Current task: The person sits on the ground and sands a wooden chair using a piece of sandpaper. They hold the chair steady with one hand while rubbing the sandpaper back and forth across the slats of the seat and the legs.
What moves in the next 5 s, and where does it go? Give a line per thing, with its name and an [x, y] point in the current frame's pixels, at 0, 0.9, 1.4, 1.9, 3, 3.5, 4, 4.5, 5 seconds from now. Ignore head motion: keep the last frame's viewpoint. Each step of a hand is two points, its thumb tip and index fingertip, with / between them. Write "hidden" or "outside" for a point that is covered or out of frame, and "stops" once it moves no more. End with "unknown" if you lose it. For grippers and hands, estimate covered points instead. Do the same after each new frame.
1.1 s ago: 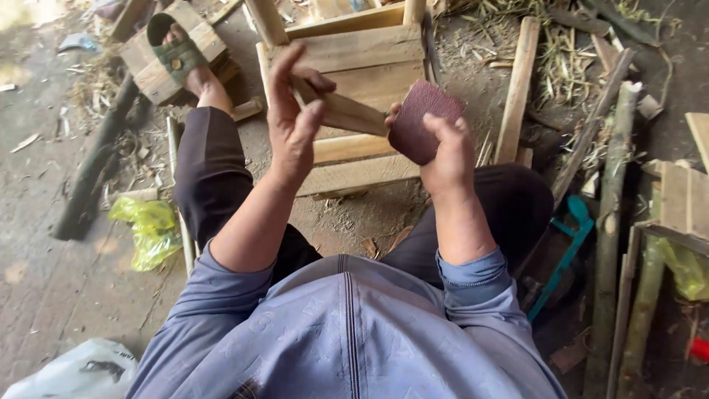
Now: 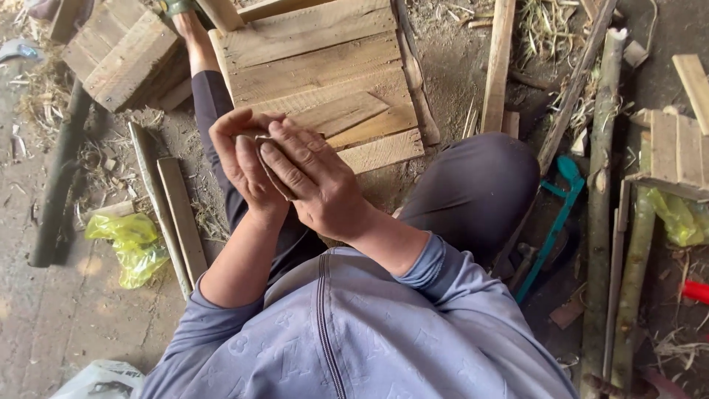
short wooden slat: [327, 119] [299, 120] [304, 116] [304, 123] [283, 135] [298, 131] [305, 149] [295, 143] [298, 132]
reddish sandpaper piece: [266, 164] [330, 106] [361, 78] hidden hidden hidden [399, 82] [303, 141] [299, 150]
left hand: [242, 145]/[250, 112] [210, 106]/[233, 109] [237, 80]/[236, 69] [253, 80]/[268, 80] [228, 111]/[249, 81] [223, 118]/[228, 85] [261, 172]/[246, 169] [269, 166]/[230, 142] [270, 167]/[232, 138]
right hand: [293, 165]/[268, 138] [357, 141]/[334, 97] [365, 109]/[356, 95] [374, 145]/[359, 119] [350, 147]/[322, 116] [389, 131]/[370, 111] [411, 112]/[402, 97] [321, 151]/[304, 137] [320, 150]/[305, 133]

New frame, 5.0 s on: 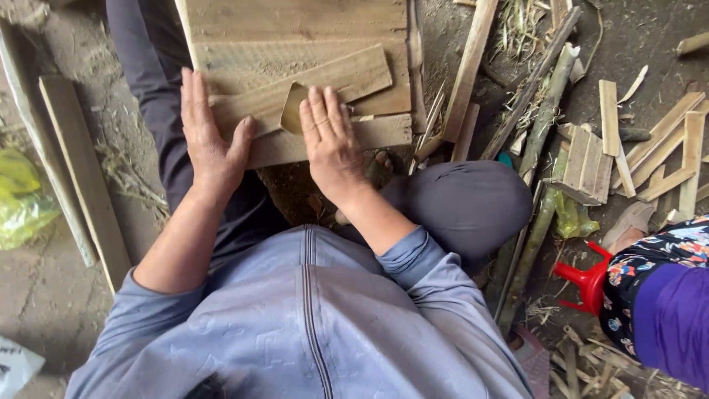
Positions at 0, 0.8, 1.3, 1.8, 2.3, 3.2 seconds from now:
short wooden slat: [295, 84] [294, 97] [294, 99] [298, 96] [314, 79] [305, 81]
reddish sandpaper piece: [295, 109] [374, 53] [354, 65] [349, 64] [296, 101] [400, 44]
left hand: [248, 121]/[205, 74] [268, 133]/[240, 87] [270, 134]/[243, 92] [269, 133]/[241, 92] [268, 120]/[254, 98] [263, 110]/[240, 118]
right hand: [320, 114]/[307, 88] [391, 92]/[381, 52] [360, 94]/[350, 61] [361, 88]/[353, 61] [324, 106]/[307, 89] [411, 77]/[404, 46]

